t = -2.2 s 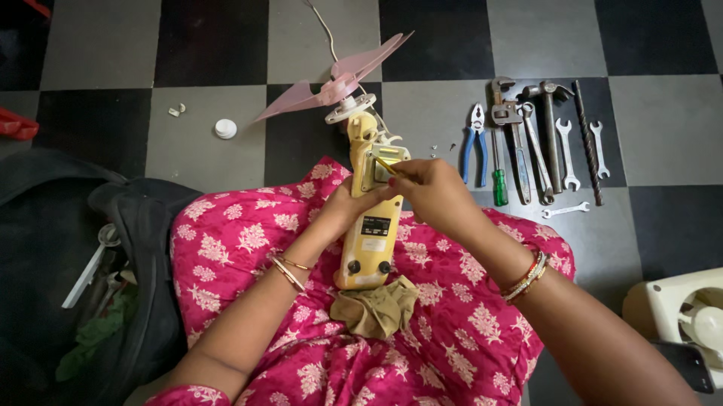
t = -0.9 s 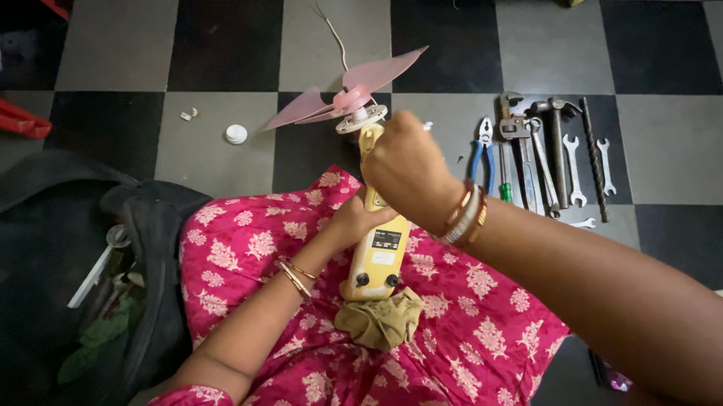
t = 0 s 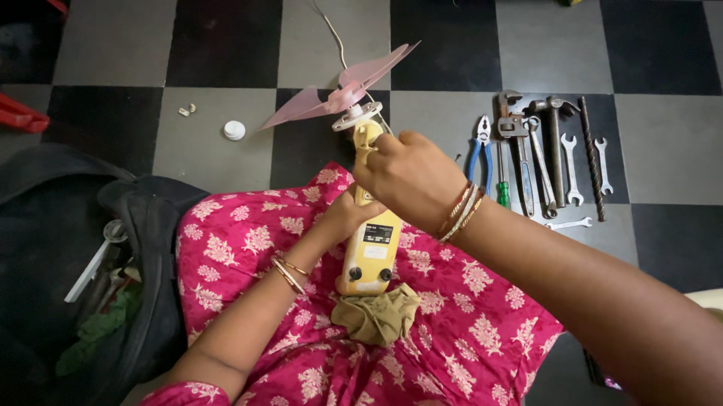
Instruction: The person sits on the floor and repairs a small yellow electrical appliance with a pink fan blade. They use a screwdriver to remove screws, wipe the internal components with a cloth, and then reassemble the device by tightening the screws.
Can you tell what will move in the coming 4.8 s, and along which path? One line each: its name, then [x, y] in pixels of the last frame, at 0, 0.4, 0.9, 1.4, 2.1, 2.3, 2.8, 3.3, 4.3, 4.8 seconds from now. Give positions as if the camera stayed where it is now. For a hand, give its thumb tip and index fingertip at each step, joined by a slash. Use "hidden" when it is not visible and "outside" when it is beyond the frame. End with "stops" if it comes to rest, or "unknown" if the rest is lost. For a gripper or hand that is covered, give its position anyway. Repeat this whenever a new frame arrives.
small yellow screwdriver: hidden [386, 150] hidden hidden [438, 143] [435, 190] [416, 197] [416, 200] stops
left hand: [383, 204]/[381, 189] [387, 203]/[390, 193] [379, 203]/[381, 195] [374, 200]/[378, 190] [380, 198]/[331, 151] [377, 193]/[357, 155] [352, 168]/[366, 155] [352, 171]/[364, 154] [356, 168]/[352, 148] [358, 168]/[347, 158]
right hand: [381, 184]/[377, 174] [364, 149]/[382, 139] [384, 170]/[386, 168] [381, 180]/[385, 180] [435, 156]/[435, 150] [422, 189]/[427, 185] [402, 198]/[404, 184] [400, 200]/[399, 188] [398, 202]/[397, 191] [396, 203]/[393, 194]

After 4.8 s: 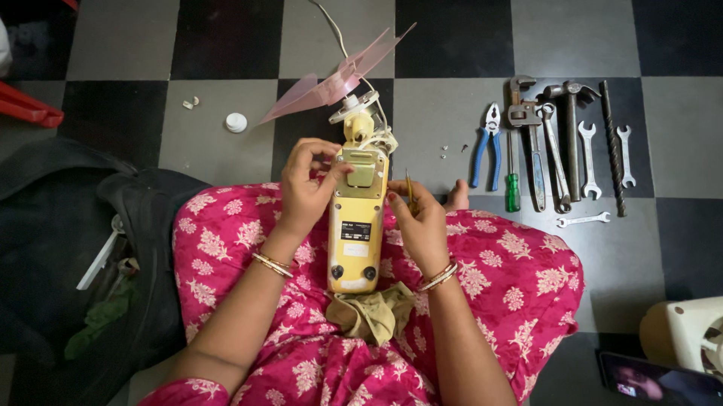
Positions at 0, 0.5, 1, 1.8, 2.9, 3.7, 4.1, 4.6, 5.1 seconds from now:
small yellow screwdriver: [410, 195] [410, 196] [409, 196] [397, 204] [450, 138] [454, 135] [484, 125] hidden hidden
brass-coloured metal bracket plate: [360, 174] [360, 174] [360, 174] [360, 174] [362, 173] [363, 171] [334, 152] [309, 169] [323, 204]
tiny metal screw: hidden hidden [342, 157] [360, 199] hidden hidden hidden hidden hidden
left hand: [348, 163]/[335, 152] [331, 169]/[340, 152] [337, 164]/[340, 154] [353, 200]/[356, 182] [357, 193]/[333, 139] [355, 194]/[324, 144] [328, 169]/[276, 116] [278, 172]/[313, 140] [280, 168]/[331, 157]
right hand: [393, 198]/[391, 187] [392, 197]/[390, 186] [392, 198]/[388, 189] [368, 208]/[360, 201] [458, 149]/[454, 142] [452, 152]/[457, 138] [484, 139]/[490, 134] [497, 142]/[500, 143] [496, 144]/[502, 145]

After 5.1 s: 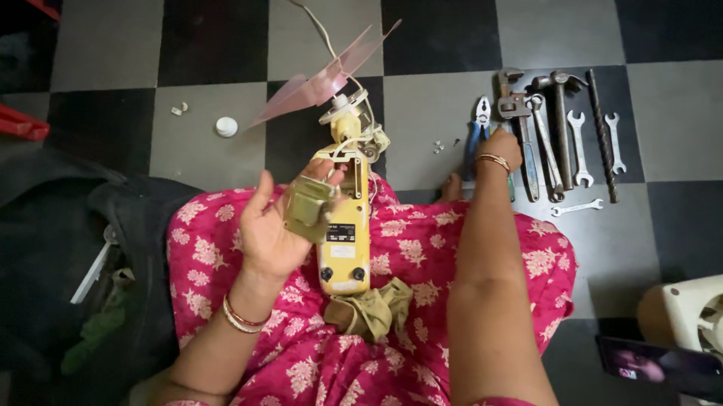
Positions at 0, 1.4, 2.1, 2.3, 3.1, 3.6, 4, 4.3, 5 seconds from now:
brass-coloured metal bracket plate: [308, 208] [272, 191] [290, 183] [283, 183] [272, 186] [296, 188] [275, 176] [279, 190] [308, 199]
khaki cloth rag: [369, 309] [324, 286] [299, 209] [294, 210] [290, 227] [333, 221] [291, 201] [304, 212] [332, 228]
left hand: [265, 173]/[316, 160] [234, 166]/[276, 152] [243, 176]/[311, 151] [229, 191]/[300, 155] [218, 146]/[295, 140] [250, 146]/[312, 136] [226, 158]/[314, 140] [263, 159]/[307, 172] [265, 163]/[348, 170]
right hand: [489, 138]/[495, 139] [347, 303]/[355, 291] [279, 249]/[278, 219] [279, 239]/[281, 214] [286, 260]/[275, 231] [344, 200]/[330, 189] [303, 238]/[286, 210] [314, 257]/[290, 230] [296, 240]/[276, 208]

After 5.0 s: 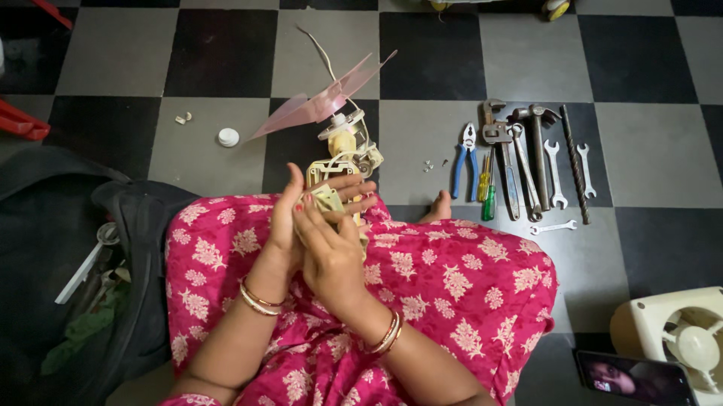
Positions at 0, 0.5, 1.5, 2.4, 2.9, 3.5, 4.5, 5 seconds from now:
brass-coloured metal bracket plate: [324, 198] [316, 203] [313, 196] [295, 196] [284, 196] [285, 193] [304, 204] [298, 197]
khaki cloth rag: [345, 226] [331, 199] [317, 216] [307, 211] [332, 199] [322, 201] [318, 255] [346, 198]
left hand: [288, 162]/[360, 176] [288, 165]/[364, 179] [277, 158]/[349, 191] [273, 160]/[336, 188] [275, 162]/[314, 161] [269, 161]/[305, 166] [277, 180]/[310, 188] [266, 174]/[331, 157]
right hand: [311, 235]/[298, 203] [329, 226]/[318, 195] [321, 235]/[314, 217] [309, 237]/[297, 198] [334, 232]/[320, 205] [305, 234]/[302, 200] [329, 220]/[320, 213] [323, 226]/[321, 210]

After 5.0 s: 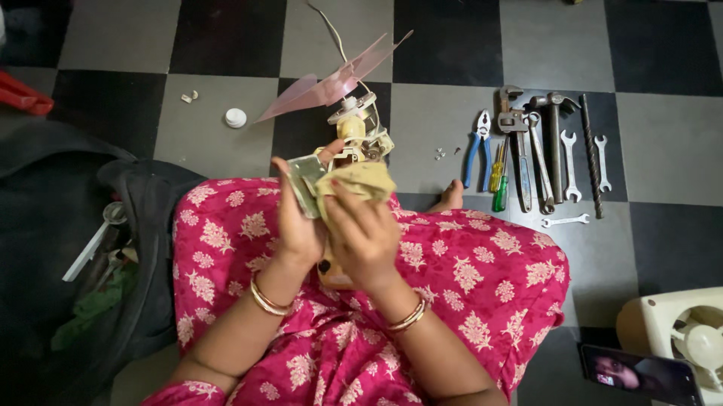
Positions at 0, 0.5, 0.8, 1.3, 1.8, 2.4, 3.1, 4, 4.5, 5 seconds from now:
brass-coloured metal bracket plate: [305, 184] [306, 173] [306, 167] [315, 185] [316, 187] [302, 180] hidden [293, 170] [295, 182] [312, 200]
khaki cloth rag: [355, 186] [349, 173] [333, 196] [364, 177] [350, 174] [333, 205] [314, 229] [320, 201] [339, 189] [348, 224]
left hand: [273, 159]/[340, 143] [297, 158]/[348, 158] [263, 142]/[340, 148] [268, 146]/[345, 154] [293, 159]/[346, 157] [266, 156]/[319, 134] [262, 164]/[347, 169] [245, 143]/[301, 144] [248, 144]/[302, 147] [342, 201]/[347, 184]
right hand: [331, 214]/[329, 198] [337, 211]/[337, 166] [310, 234]/[298, 199] [345, 216]/[340, 178] [334, 216]/[335, 174] [331, 227]/[329, 186] [325, 225]/[317, 187] [309, 237]/[301, 204] [344, 218]/[331, 190] [372, 217]/[353, 188]

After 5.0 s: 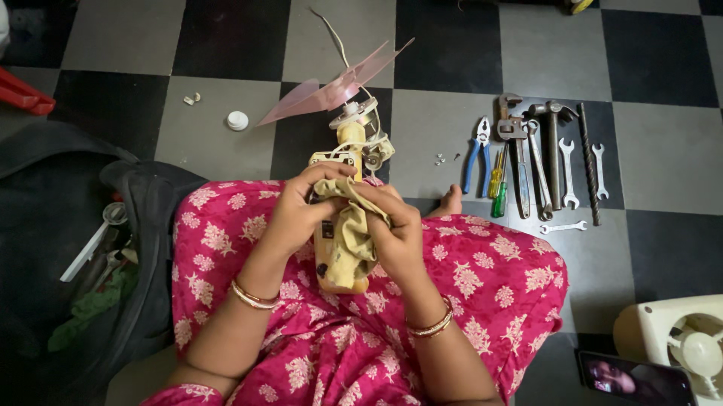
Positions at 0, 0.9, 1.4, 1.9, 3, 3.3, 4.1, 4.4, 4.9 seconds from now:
brass-coloured metal bracket plate: [313, 201] [340, 230] [332, 216] [323, 200] [324, 196] [324, 194] [325, 205] [318, 202] [304, 196]
khaki cloth rag: [348, 226] [369, 178] [348, 186] [361, 188] [323, 196] [331, 199] [340, 185] [321, 214] [342, 203]
left hand: [342, 202]/[347, 186] [346, 192]/[365, 190] [340, 189]/[343, 170] [353, 195]/[351, 156] [276, 164]/[356, 152] [284, 167]/[362, 175] [288, 165]/[356, 184] [276, 167]/[354, 167] [274, 144]/[326, 146]
right hand: [372, 218]/[353, 190] [364, 198]/[367, 194] [360, 200]/[365, 170] [369, 207]/[366, 178] [332, 209]/[326, 190] [345, 214]/[336, 193] [344, 203]/[335, 187] [316, 221]/[312, 205] [342, 206]/[340, 194]

